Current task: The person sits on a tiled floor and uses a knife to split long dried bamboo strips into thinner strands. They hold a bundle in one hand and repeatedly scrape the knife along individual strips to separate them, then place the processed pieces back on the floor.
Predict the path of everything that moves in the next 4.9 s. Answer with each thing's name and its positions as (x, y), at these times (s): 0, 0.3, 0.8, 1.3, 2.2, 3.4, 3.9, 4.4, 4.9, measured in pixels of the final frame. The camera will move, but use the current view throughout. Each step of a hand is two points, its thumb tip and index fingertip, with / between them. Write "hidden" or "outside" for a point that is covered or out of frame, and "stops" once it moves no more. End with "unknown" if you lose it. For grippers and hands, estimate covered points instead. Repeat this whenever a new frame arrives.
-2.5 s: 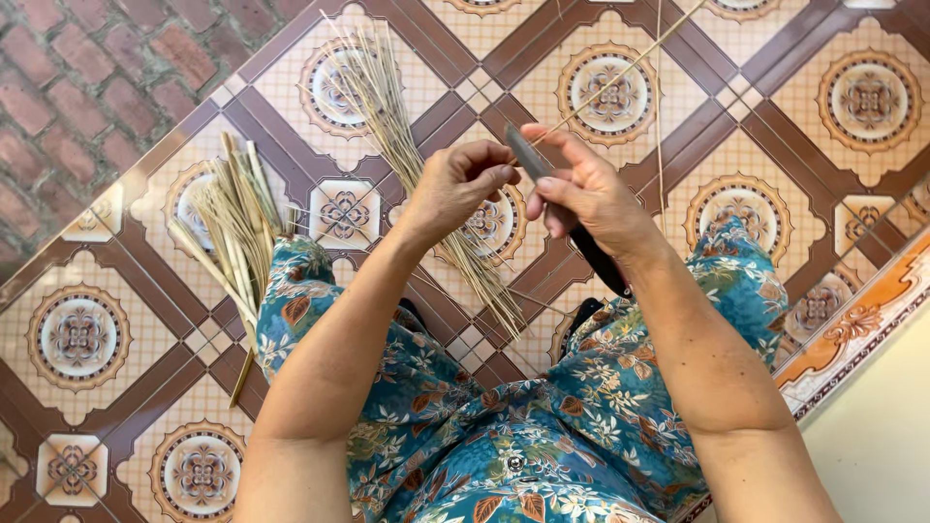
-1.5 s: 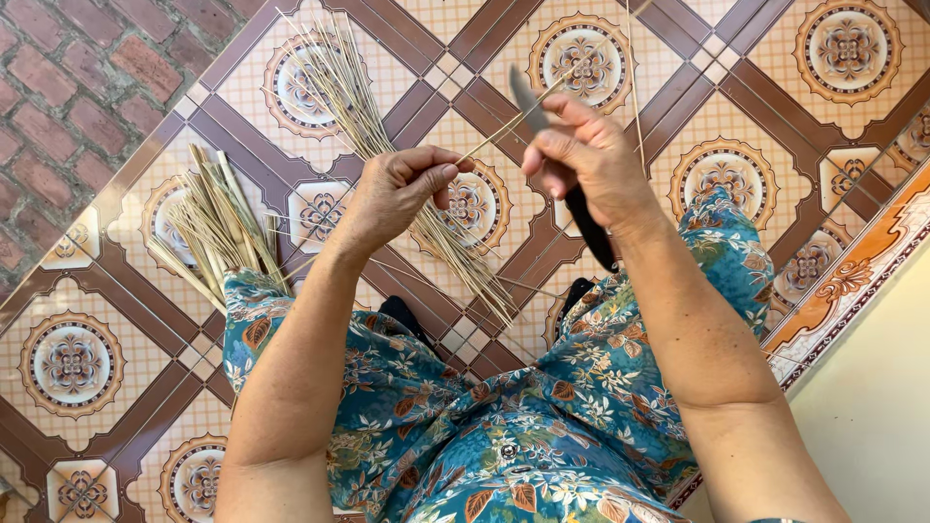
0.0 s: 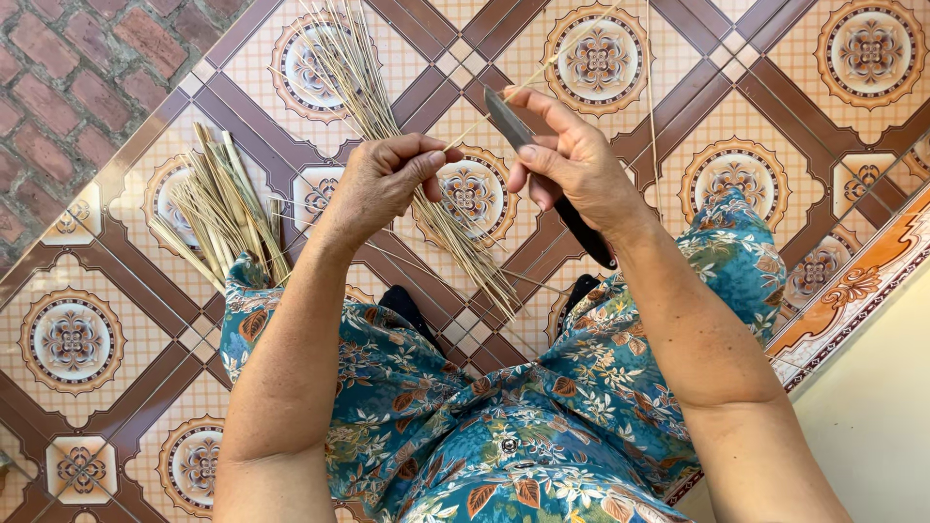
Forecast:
black-handled knife: (549, 180) (581, 151) (588, 149) (556, 166) (582, 144) (570, 151) (629, 119) (705, 104) (611, 131)
thin bamboo strip: (456, 142) (458, 146) (459, 142) (462, 145) (461, 136) (463, 139) (452, 140) (415, 125) (417, 121)
left hand: (438, 153)/(455, 156) (439, 157)/(457, 159) (436, 154)/(454, 161) (440, 156)/(459, 162) (452, 145)/(466, 153) (444, 152)/(461, 160) (431, 153)/(447, 166) (399, 145)/(417, 152) (397, 143)/(412, 145)
right hand: (527, 151)/(515, 101) (557, 111)/(548, 63) (572, 108)/(564, 54) (537, 129)/(529, 89) (551, 97)/(540, 105) (559, 112)/(553, 75) (631, 65)/(624, 38) (741, 31)/(745, 7) (599, 96)/(657, 13)

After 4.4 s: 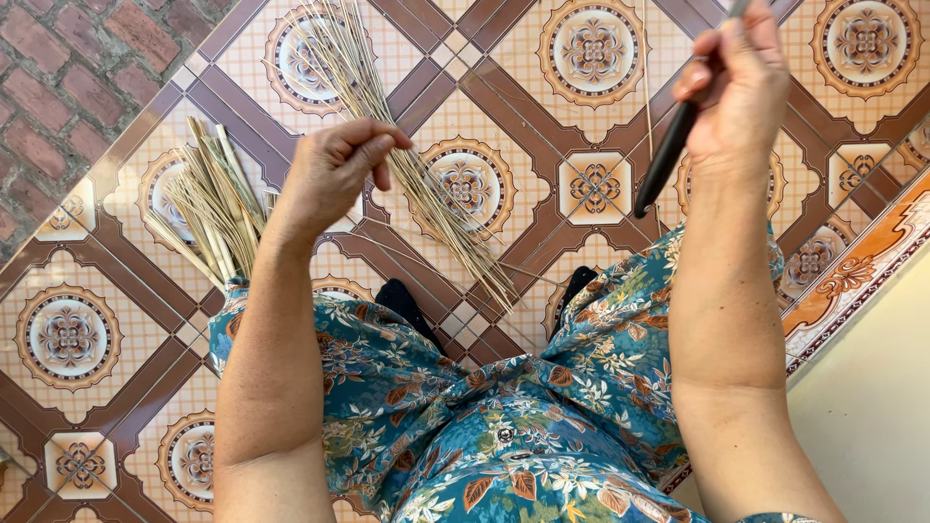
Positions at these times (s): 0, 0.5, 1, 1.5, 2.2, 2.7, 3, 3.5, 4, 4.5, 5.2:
black-handled knife: (697, 93) (604, 121) (624, 109) (739, 93) (545, 140) (604, 111) (544, 149) (553, 126) (563, 117) (553, 122) (546, 125)
thin bamboo strip: (407, 116) (409, 112) (411, 119) (399, 109) (439, 117) (432, 110) (431, 102) (426, 96) (453, 113) stops
left hand: (391, 137)/(409, 144) (389, 135)/(404, 137) (390, 141)/(403, 135) (378, 134)/(394, 131) (427, 126)/(446, 136) (416, 123)/(436, 132) (416, 115)/(436, 113) (420, 107)/(433, 100) (452, 121)/(461, 118) (456, 122)/(461, 113) (457, 126)/(464, 115)
right hand: (733, 19)/outside (591, 85)/(648, 0) (610, 71)/(617, 4) (761, 12)/outside (518, 120)/(514, 56) (604, 64)/(608, 21) (530, 126)/(516, 104) (544, 99)/(520, 84) (552, 79)/(537, 104) (547, 76)/(537, 103) (543, 79)/(535, 107)

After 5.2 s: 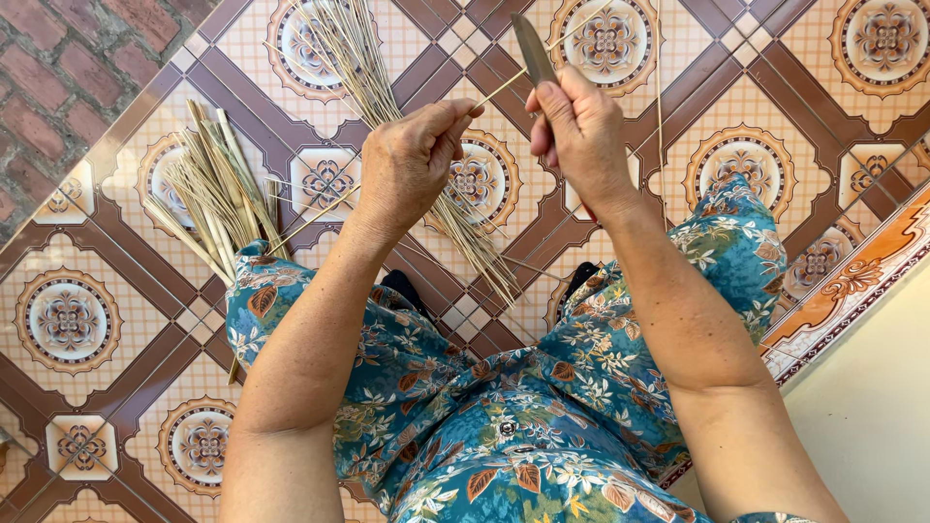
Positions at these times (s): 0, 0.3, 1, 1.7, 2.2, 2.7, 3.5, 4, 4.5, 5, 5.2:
black-handled knife: (558, 119) (553, 121) (593, 96) (592, 92) (563, 104) (611, 99) (566, 138) (671, 100) (612, 117) (572, 148) (611, 116)
thin bamboo strip: (472, 108) (474, 110) (473, 105) (479, 107) (473, 103) (462, 116) (470, 125) (464, 131) (478, 144) (478, 135) (478, 136)
left hand: (470, 118)/(477, 107) (472, 121)/(479, 110) (465, 118)/(474, 110) (473, 114)/(479, 108) (469, 112)/(478, 105) (457, 131)/(462, 116) (457, 134)/(470, 135) (451, 140)/(467, 143) (462, 153)/(478, 157) (469, 145)/(480, 144) (468, 148)/(478, 147)
right hand: (557, 72)/(548, 100) (548, 82)/(541, 111) (542, 82)/(562, 37) (539, 81)/(556, 47) (533, 100)/(549, 59) (589, 61)/(595, 16) (533, 100)/(535, 59) (672, 25)/(675, 12) (586, 72)/(581, 35) (543, 102)/(535, 84) (593, 65)/(588, 46)

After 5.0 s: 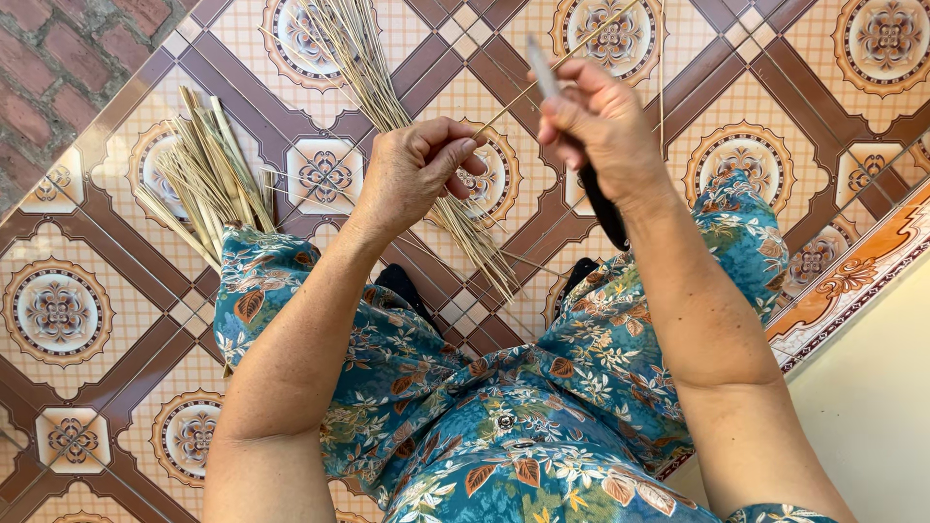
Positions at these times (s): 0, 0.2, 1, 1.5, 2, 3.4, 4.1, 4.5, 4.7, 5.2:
black-handled knife: (575, 145) (616, 114) (643, 105) (612, 123) (684, 97) (614, 107) (533, 175) (589, 126) (630, 101) (696, 89)
thin bamboo strip: (481, 131) (481, 131) (479, 132) (475, 131) (460, 128) (454, 123) (475, 135) (466, 136) (460, 139) (450, 144)
left hand: (472, 141)/(482, 140) (470, 143)/(481, 142) (462, 147)/(473, 144) (457, 147)/(468, 145) (445, 144)/(454, 144) (435, 138)/(449, 141) (460, 142)/(477, 158) (449, 146)/(466, 160) (441, 149)/(457, 165) (435, 153)/(449, 169)
right hand: (547, 98)/(540, 79) (599, 61)/(594, 42) (630, 44)/(627, 22) (607, 55)/(601, 34) (662, 25)/(671, 12) (604, 57)/outside (493, 149)/(482, 105) (565, 77)/(558, 53) (609, 46)/(603, 25) (693, 7)/(689, 1)

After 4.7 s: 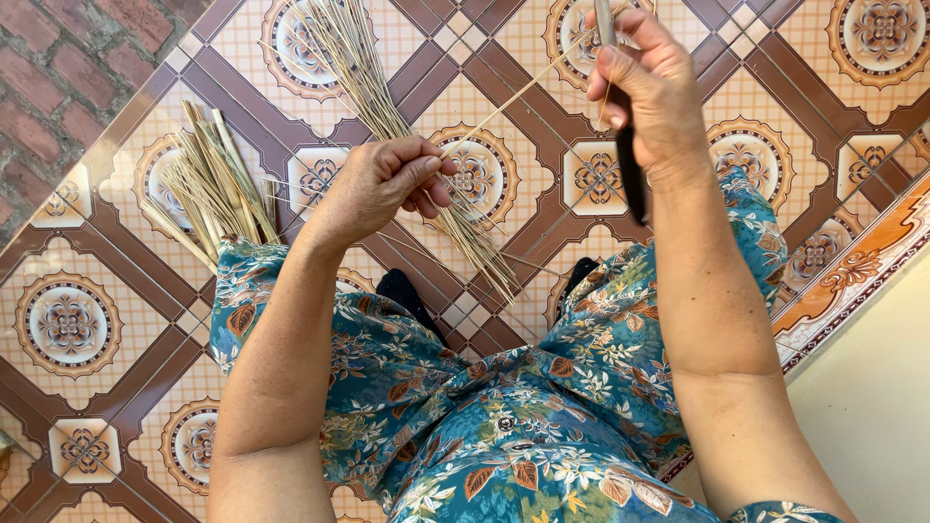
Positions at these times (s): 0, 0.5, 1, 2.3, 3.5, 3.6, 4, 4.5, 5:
black-handled knife: (619, 105) (684, 91) (522, 182) (622, 105) (569, 148) (570, 145) (598, 120) (595, 130) (515, 189)
thin bamboo strip: (453, 147) (444, 152) (467, 137) (456, 156) (473, 128) (473, 126) (456, 134) (442, 126) (451, 119)
left hand: (435, 156)/(451, 172) (429, 161)/(443, 176) (456, 141)/(474, 152) (436, 164)/(447, 177) (457, 143)/(470, 136) (461, 137)/(475, 131) (440, 147)/(450, 136) (430, 132)/(442, 129) (445, 122)/(463, 114)
right hand: (596, 52)/(589, 32) (677, 12)/(674, 6) (489, 152)/(473, 113) (606, 46)/(603, 24) (543, 99)/(542, 73) (544, 93)/(543, 67) (585, 63)/(583, 32) (566, 83)/(573, 25) (478, 168)/(475, 89)

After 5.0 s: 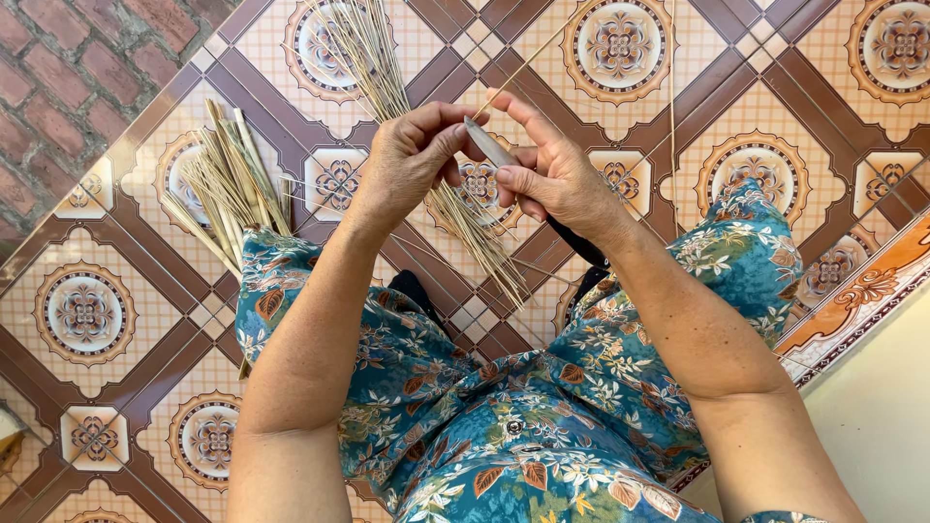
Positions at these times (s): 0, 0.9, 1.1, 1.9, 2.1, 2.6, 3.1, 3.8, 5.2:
black-handled knife: (532, 193) (531, 185) (554, 170) (568, 158) (549, 168) (588, 130) (541, 160) (534, 164) (581, 125)
thin bamboo strip: (471, 122) (473, 113) (470, 114) (483, 125) (483, 105) (454, 107) (472, 125) (469, 132) (464, 129)
left hand: (465, 125)/(482, 118) (466, 116)/(479, 114) (464, 118)/(476, 117) (473, 132)/(487, 121) (484, 109)/(496, 100) (461, 101)/(473, 97) (481, 120)/(494, 121) (479, 125)/(492, 133) (467, 123)/(482, 134)
right hand: (496, 171)/(496, 94) (505, 158)/(496, 103) (532, 133)/(527, 78) (549, 117)/(538, 75) (521, 138)/(511, 102) (565, 109)/(553, 79) (536, 134)/(531, 141) (527, 131)/(525, 140) (563, 104)/(570, 46)

